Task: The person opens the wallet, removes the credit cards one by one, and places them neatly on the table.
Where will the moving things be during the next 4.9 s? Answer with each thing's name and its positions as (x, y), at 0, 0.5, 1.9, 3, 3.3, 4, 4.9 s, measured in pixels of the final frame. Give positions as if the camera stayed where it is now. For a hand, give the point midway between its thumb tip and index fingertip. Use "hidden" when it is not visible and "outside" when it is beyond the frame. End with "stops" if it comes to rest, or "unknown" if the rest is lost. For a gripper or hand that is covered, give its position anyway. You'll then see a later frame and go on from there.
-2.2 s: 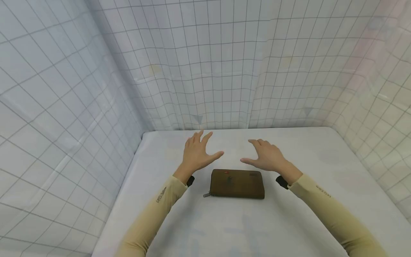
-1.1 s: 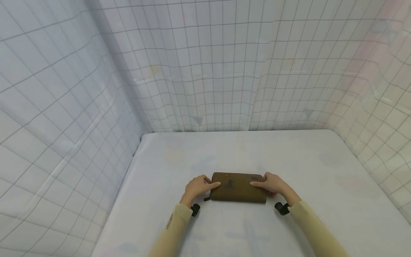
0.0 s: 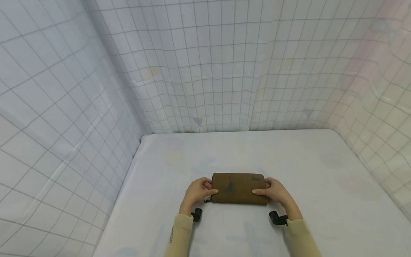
left hand: (209, 187) (207, 182) (201, 197) (198, 197) (199, 196) (198, 192) (197, 187)

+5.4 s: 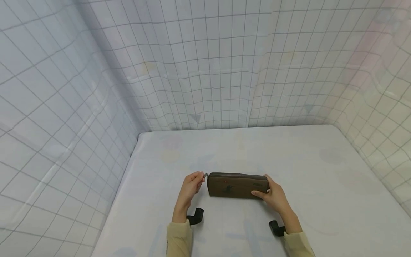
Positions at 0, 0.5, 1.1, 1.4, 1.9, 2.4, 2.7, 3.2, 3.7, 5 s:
left hand: (197, 178) (201, 179) (205, 177) (208, 177) (218, 177) (232, 177) (237, 178) (248, 179) (251, 180) (246, 189)

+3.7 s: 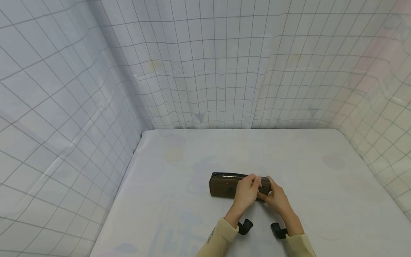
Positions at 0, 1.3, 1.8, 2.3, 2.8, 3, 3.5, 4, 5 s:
left hand: (254, 181) (248, 190) (228, 198) (212, 175) (219, 184) stops
right hand: (251, 188) (250, 187) (250, 187) (250, 186) (250, 186) (250, 187) (252, 187) (258, 179) (245, 184)

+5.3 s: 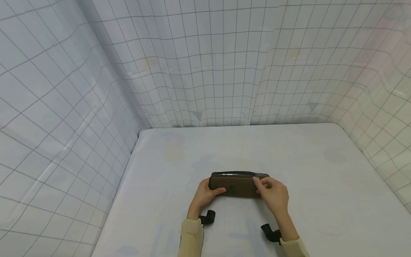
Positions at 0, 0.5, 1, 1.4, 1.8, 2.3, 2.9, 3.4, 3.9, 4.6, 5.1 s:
right hand: (249, 183) (252, 184) (253, 184) (255, 183) (258, 182) (266, 179) (270, 180) (269, 182) (267, 187) (266, 194) (267, 201)

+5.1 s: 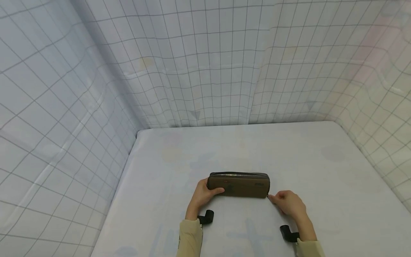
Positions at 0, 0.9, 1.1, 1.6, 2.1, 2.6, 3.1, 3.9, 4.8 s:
left hand: (216, 186) (216, 186) (216, 186) (216, 186) (217, 186) (217, 188) (207, 174) stops
right hand: (265, 200) (265, 202) (266, 202) (266, 177) (256, 175) (254, 175) (255, 175) (255, 178) (259, 191)

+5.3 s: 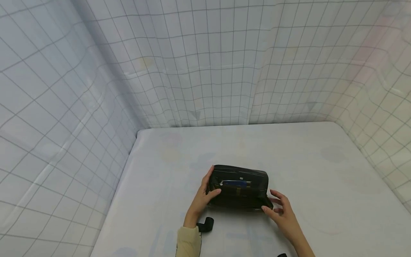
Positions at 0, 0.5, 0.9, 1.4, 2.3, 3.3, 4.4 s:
right hand: (259, 197) (260, 196) (257, 188) (235, 172) (230, 169) (228, 170) (228, 172)

